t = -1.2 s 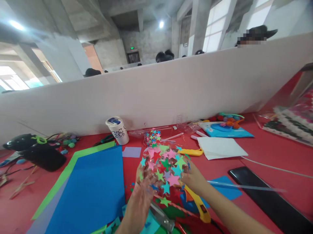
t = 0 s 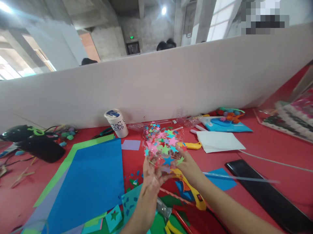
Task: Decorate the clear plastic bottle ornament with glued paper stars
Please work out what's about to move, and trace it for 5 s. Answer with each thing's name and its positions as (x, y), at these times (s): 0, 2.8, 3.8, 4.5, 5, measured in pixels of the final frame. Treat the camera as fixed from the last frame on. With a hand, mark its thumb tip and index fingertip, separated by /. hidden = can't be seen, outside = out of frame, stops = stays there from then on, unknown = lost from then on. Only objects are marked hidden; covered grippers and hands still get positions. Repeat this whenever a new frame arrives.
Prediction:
clear plastic bottle ornament with colorful paper stars: (164, 151) (151, 159) (148, 152) (150, 151) (152, 153)
left hand: (153, 172)/(148, 152) (149, 168)/(145, 164) (149, 161)/(147, 159) (155, 162)/(146, 150) (148, 160)/(149, 156)
right hand: (165, 158)/(167, 155) (162, 168)/(159, 161) (159, 164)/(158, 158) (163, 167)/(159, 147) (158, 149)/(157, 147)

